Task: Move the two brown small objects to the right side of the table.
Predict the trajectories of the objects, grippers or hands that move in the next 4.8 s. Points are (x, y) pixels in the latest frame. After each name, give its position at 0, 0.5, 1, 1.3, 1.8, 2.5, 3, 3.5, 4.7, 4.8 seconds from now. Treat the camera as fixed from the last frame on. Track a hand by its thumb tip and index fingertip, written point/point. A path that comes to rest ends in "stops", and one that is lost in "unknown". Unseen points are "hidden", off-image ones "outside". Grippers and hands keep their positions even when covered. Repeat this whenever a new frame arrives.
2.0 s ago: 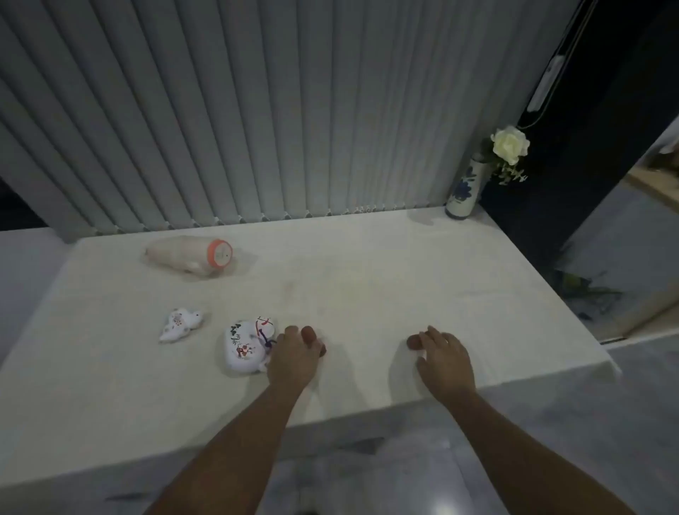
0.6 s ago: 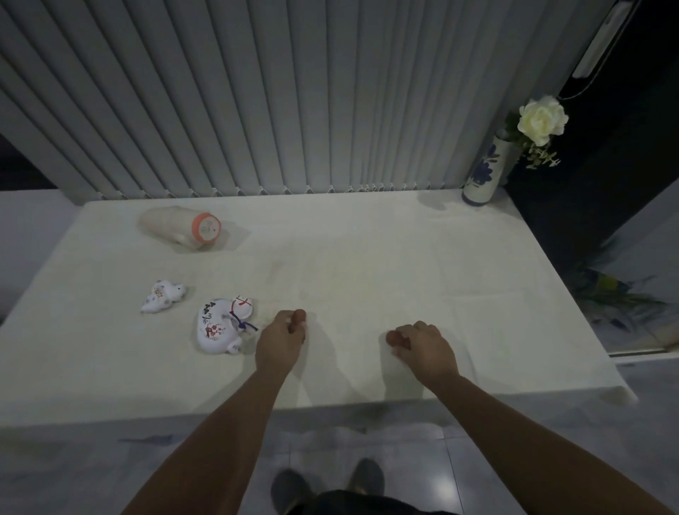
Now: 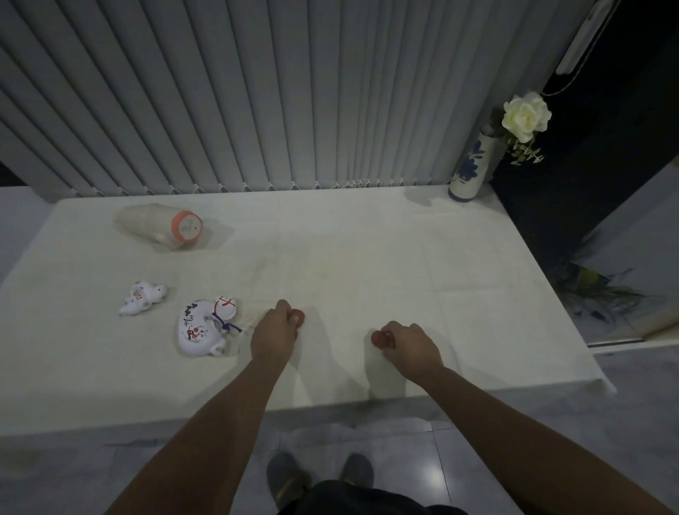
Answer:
small brown gourd-shaped figurine: (296, 319) (298, 316) (348, 276) (385, 260) (435, 257) (434, 264) stops
small brown gourd-shaped figurine: (381, 340) (379, 332) (406, 285) (434, 271) (464, 269) (460, 271) (460, 271) (460, 271) (455, 275) (455, 275)
left hand: (292, 318)/(290, 321) (303, 318)/(291, 310) (346, 285)/(346, 273) (383, 267)/(385, 252) (423, 258)/(438, 251) (426, 271)/(439, 257) (426, 263)/(438, 262) (431, 261)/(444, 254) (308, 279)/(315, 260) (282, 282)/(289, 263)
right hand: (386, 344)/(384, 334) (382, 341)/(384, 326) (405, 297)/(408, 282) (424, 279)/(439, 272) (459, 279)/(472, 268) (459, 278)/(463, 267) (460, 281)/(462, 274) (459, 280)/(460, 272) (362, 297)/(378, 285) (334, 296)/(346, 284)

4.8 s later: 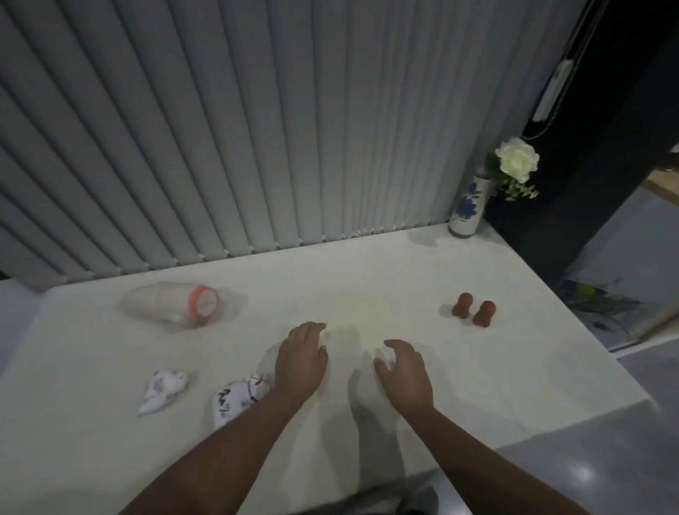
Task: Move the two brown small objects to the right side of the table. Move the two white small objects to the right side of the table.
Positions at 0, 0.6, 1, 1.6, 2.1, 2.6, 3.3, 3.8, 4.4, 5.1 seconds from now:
small white ceramic animal figurine: (163, 390) (163, 390) (183, 379) (178, 377) (170, 384) (221, 355) (335, 308) (370, 296) (379, 287) (384, 285)
larger white ceramic animal figurine with purple cord: (239, 399) (239, 399) (250, 410) (233, 416) (233, 422) (292, 381) (400, 325) (412, 307) stops
left hand: (321, 349)/(323, 327) (205, 385)/(200, 363) (173, 402)/(170, 374) (177, 391)/(162, 377) (180, 397)/(152, 383) (231, 365)/(209, 349) (350, 315)/(337, 303) (386, 303)/(374, 292) (393, 294)/(383, 283) (397, 287)/(382, 280)
right hand: (378, 356)/(385, 340) (255, 390)/(278, 368) (228, 398)/(255, 401) (195, 436)/(228, 393) (202, 443)/(229, 398) (267, 398)/(289, 364) (398, 333)/(410, 311) (418, 306)/(427, 287) (425, 301)/(426, 281) (429, 302)/(425, 282)

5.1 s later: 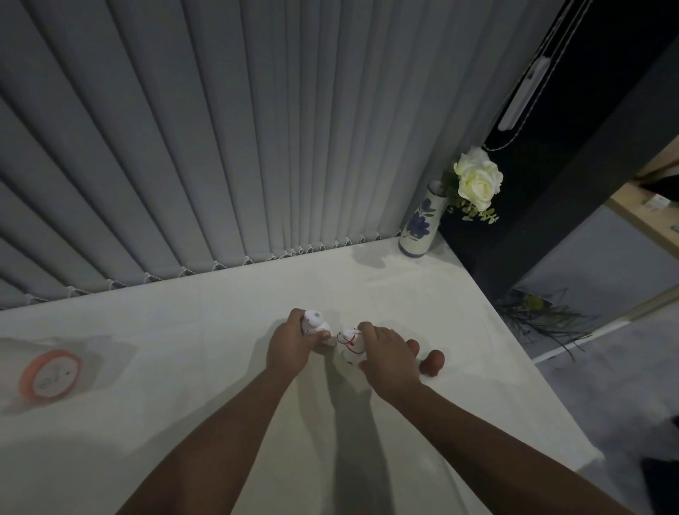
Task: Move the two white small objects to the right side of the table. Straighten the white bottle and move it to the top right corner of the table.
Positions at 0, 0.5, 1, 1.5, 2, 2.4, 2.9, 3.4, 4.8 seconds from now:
white bottle-shaped doll with orange base: (32, 372) (32, 372) (32, 372) (32, 372) (32, 372) (32, 372) (9, 366) (17, 356) (78, 337)
left hand: (328, 333)/(312, 322) (330, 334)/(315, 323) (321, 338)/(301, 318) (183, 347)/(177, 331) outside outside outside outside (26, 362)/(34, 321)
right hand: (365, 355)/(362, 329) (371, 357)/(366, 331) (364, 351)/(360, 316) (274, 351)/(273, 310) (89, 391)/(100, 344) outside outside (2, 397)/(22, 342) (48, 370)/(51, 327)

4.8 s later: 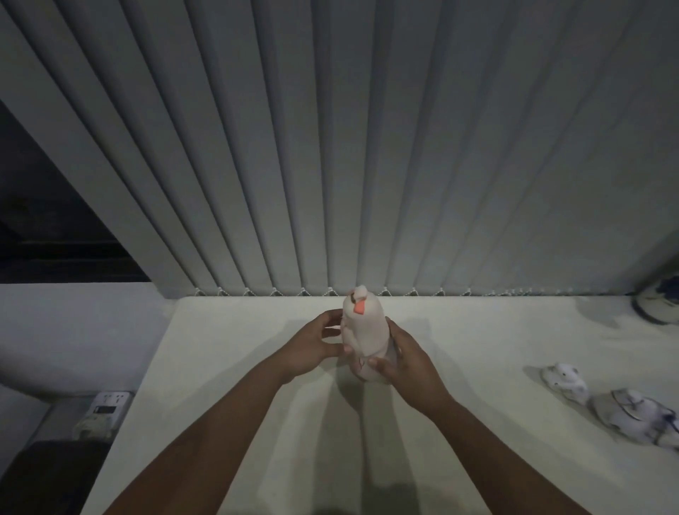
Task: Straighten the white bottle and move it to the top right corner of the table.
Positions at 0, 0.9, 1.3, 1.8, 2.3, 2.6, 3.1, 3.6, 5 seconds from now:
white bottle-shaped doll with orange base: (365, 334) (383, 328) (415, 335) (493, 343) (548, 332) (550, 328) (546, 322) (556, 326) (628, 294)
left hand: (353, 347)/(351, 314) (379, 347)/(372, 312) (410, 357)/(396, 321) (495, 367)/(460, 331) (559, 357)/(514, 326) (558, 350)/(517, 324) (561, 345)/(517, 322) (565, 350)/(525, 321) (607, 337)/(595, 288)
right hand: (369, 359)/(371, 324) (394, 337)/(396, 311) (429, 349)/(425, 320) (507, 356)/(495, 325) (560, 345)/(543, 314) (566, 341)/(543, 308) (554, 336)/(531, 306) (557, 342)/(541, 311) (625, 322)/(618, 281)

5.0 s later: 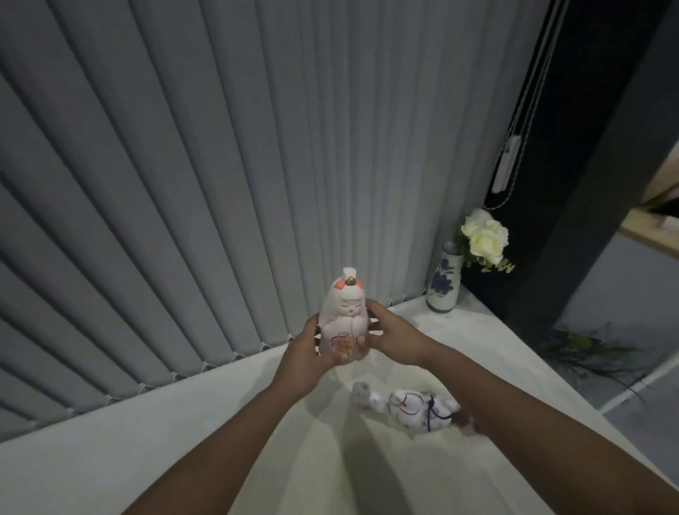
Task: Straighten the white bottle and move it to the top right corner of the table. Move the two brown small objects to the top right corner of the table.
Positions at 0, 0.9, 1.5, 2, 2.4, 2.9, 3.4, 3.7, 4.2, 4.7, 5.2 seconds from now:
small brown gourd-shaped figurine: (460, 418) (460, 418) (460, 418) (460, 418) (460, 418) (460, 418) (466, 415) (465, 414) (483, 374) (486, 346) (476, 330)
small brown gourd-shaped figurine: (485, 417) (485, 417) (485, 417) (485, 417) (485, 417) (485, 417) (484, 419) (487, 416) (507, 365) (504, 331) (489, 324)
white bottle-shaped doll with orange base: (344, 317) (422, 299) (410, 289) (410, 284) stops
left hand: (346, 358)/(333, 317) (437, 323)/(413, 296) (416, 309)/(400, 286) (416, 304)/(400, 279) (418, 311)/(399, 284) (465, 405)/(443, 363) (461, 416)/(471, 411) (466, 413)/(465, 405) (489, 376)/(482, 363) (495, 344)/(481, 333) (480, 331)/(474, 323)
right hand: (361, 339)/(353, 304) (451, 315)/(434, 282) (426, 298)/(418, 274) (430, 298)/(425, 272) (428, 306)/(430, 279) (485, 385)/(468, 355) (489, 422)/(480, 399) (493, 411)/(486, 406) (517, 365)/(505, 357) (512, 328)/(501, 320) (498, 324)/(488, 320)

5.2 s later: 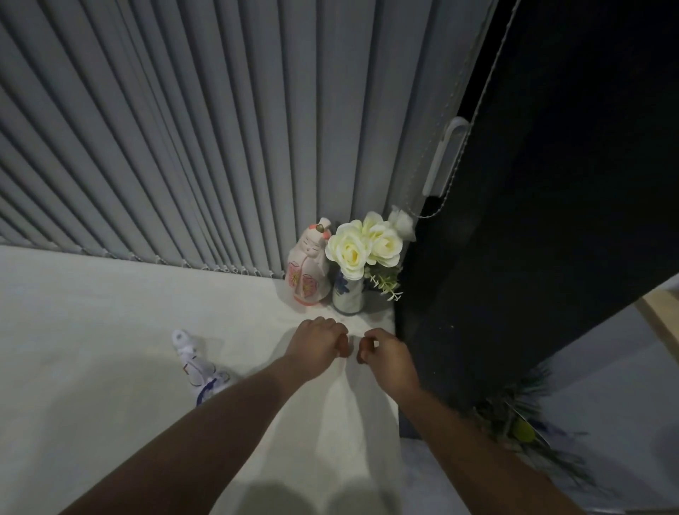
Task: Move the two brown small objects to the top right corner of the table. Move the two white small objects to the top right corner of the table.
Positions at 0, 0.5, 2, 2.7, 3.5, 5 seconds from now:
small white ceramic animal figurine: (184, 343) (184, 343) hidden (184, 351) (233, 320) (266, 305)
larger white ceramic animal figurine with purple cord: (208, 381) (208, 381) (208, 381) (204, 378) (267, 347) (292, 324)
left hand: (340, 348)/(344, 337) (343, 354)/(351, 339) (187, 344)/(217, 320) (165, 359)/(190, 329) (224, 321)/(235, 306) (252, 309)/(261, 277)
right hand: (370, 352)/(364, 342) (368, 354)/(362, 339) (210, 408)/(240, 364) (192, 393)/(223, 369) (263, 356)/(276, 343) (296, 334)/(302, 315)

